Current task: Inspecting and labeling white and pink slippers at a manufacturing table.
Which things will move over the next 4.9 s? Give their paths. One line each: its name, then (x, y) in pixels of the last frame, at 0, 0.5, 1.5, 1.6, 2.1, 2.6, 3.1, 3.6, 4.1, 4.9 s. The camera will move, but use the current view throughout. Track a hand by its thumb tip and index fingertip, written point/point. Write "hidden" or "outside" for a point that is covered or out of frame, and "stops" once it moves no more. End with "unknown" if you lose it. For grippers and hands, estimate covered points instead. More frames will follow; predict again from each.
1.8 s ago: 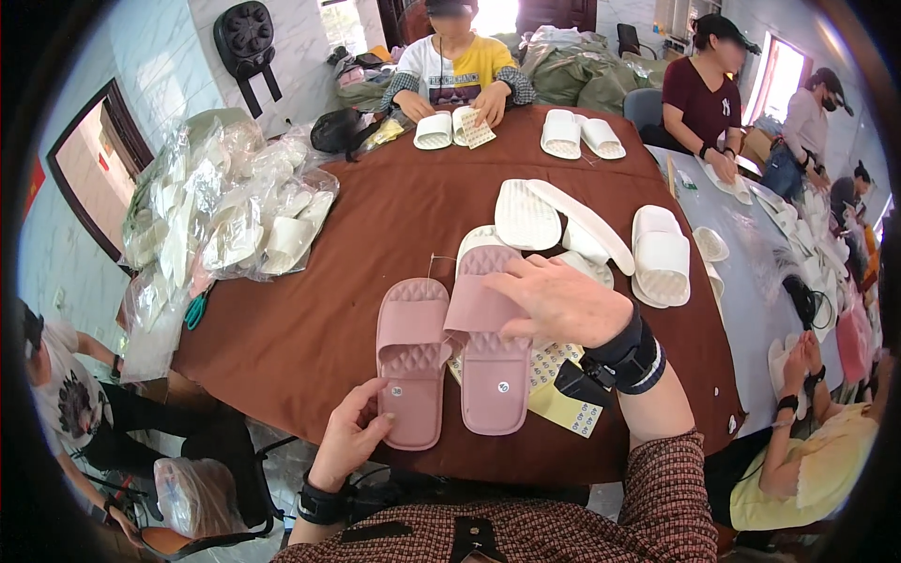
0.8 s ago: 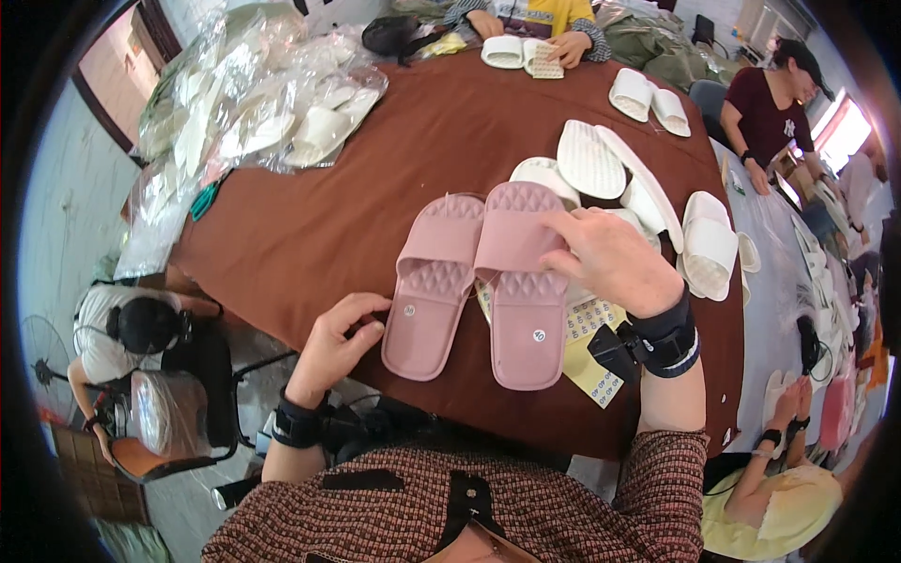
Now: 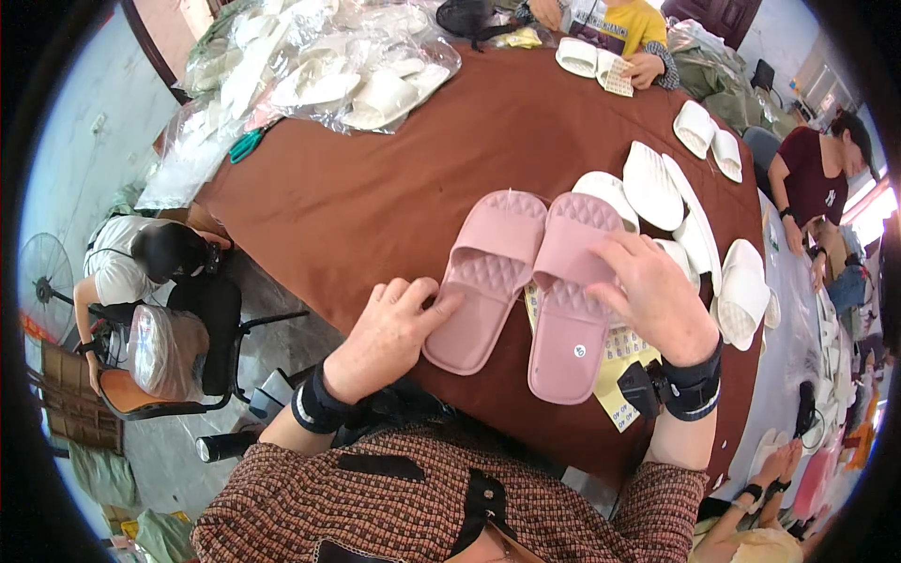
pair of pink slippers: (532, 287) (532, 287) (529, 290) (533, 287) (575, 289) (768, 275) (782, 364) (782, 364) (782, 364) hidden
clear plastic bag: (362, 87) (362, 87) (362, 87) (362, 87) (362, 87) (362, 87) (362, 87) (362, 87) (365, 81) (426, 51)
left hand: (419, 323)/(456, 299) (422, 322)/(458, 300) (416, 290)/(427, 286) (415, 291)/(426, 285) (407, 290)/(419, 283) (408, 289)/(418, 284) (416, 291)/(427, 278) (383, 147)/(386, 124) (354, 126)/(355, 122) outside
right hand: (598, 289)/(601, 254) (595, 290)/(603, 264) (550, 296)/(537, 275) (541, 290)/(530, 271) (598, 256)/(606, 254) (796, 279)/(796, 268) (721, 303)/(724, 274) (604, 388)/(605, 354) (648, 418)/(657, 388) (636, 415)/(646, 386)

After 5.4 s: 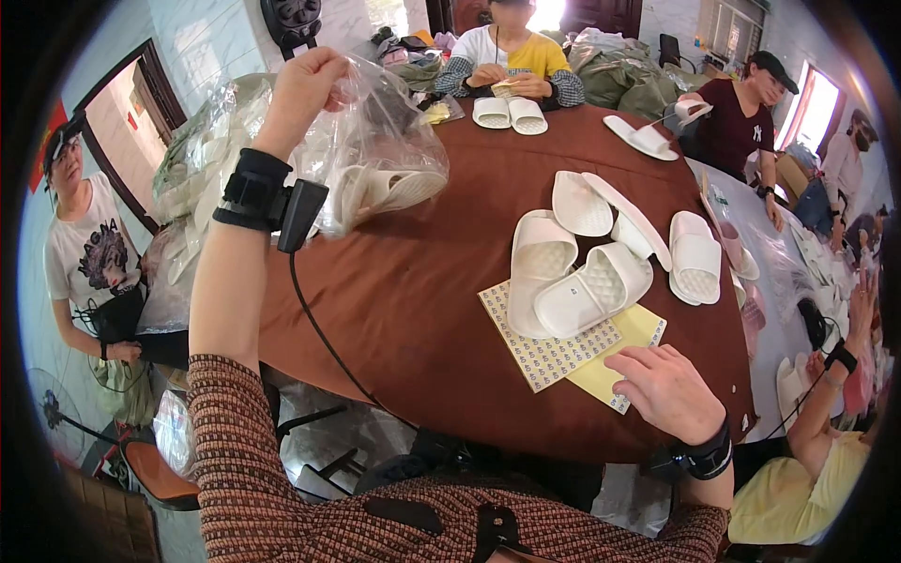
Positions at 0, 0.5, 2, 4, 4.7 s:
clear plastic bag: (369, 152) (406, 130) (556, 269) (506, 236) (234, 201)
white slipper: (394, 191) (386, 163) (474, 292) (467, 280) (467, 280)
white slipper: (345, 200) (427, 193) (446, 230) stops
left hand: (335, 57)/(346, 60) (311, 11)/(326, 10) (428, 272)/(437, 239) (405, 295)/(416, 260) (173, 275)/(155, 244)
right hand: (620, 390)/(616, 362) (614, 388)/(609, 363) (612, 277)/(597, 266) (551, 316)/(543, 297) (572, 324)/(549, 295)

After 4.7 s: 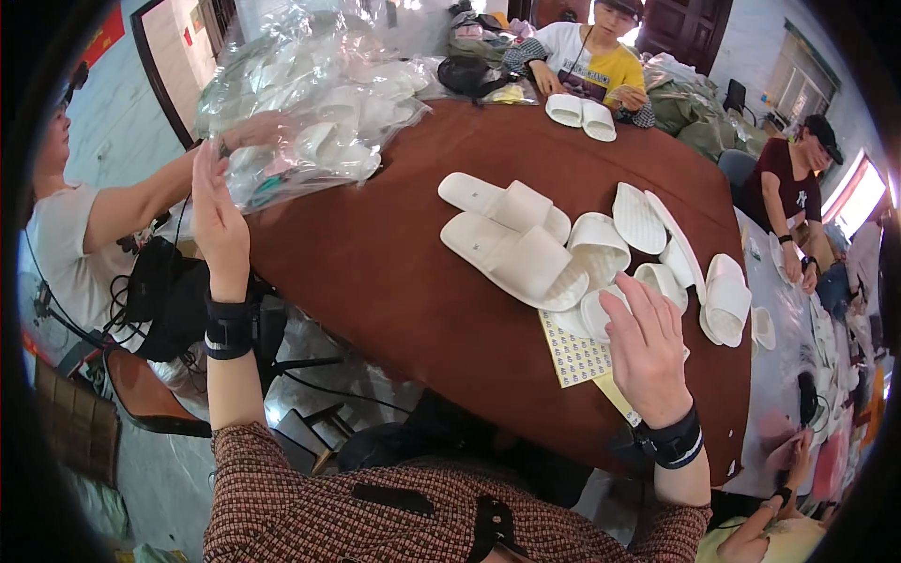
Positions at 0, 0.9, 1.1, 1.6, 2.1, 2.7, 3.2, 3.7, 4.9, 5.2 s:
clear plastic bag: (303, 120) (255, 175) (267, 171) (268, 190) (284, 193) stops
white slipper: (517, 262) (517, 262) (517, 262) (517, 262) (517, 262) (510, 274) (506, 266) (535, 290) stops
white slipper: (507, 207) (507, 207) (507, 207) (507, 207) (507, 207) (507, 207) (509, 215) (491, 242) (496, 269) (496, 269)
left hand: (215, 179)/(204, 142) (318, 229)/(311, 207) (320, 221)/(308, 200) (314, 246)/(302, 202) (406, 262)/(417, 213) (505, 249)/(531, 225) (485, 219)/(494, 218) (477, 240)/(486, 215) (437, 343)/(446, 318) (471, 349)/(483, 327)
right hand: (620, 328)/(609, 295) (581, 333)/(565, 303) (582, 335)/(569, 307) (571, 303)/(560, 281) (570, 315)/(561, 295) (558, 326)/(557, 300) (574, 322)/(577, 293) (574, 321)/(576, 288) (571, 326)/(570, 301) (571, 325)/(569, 301)

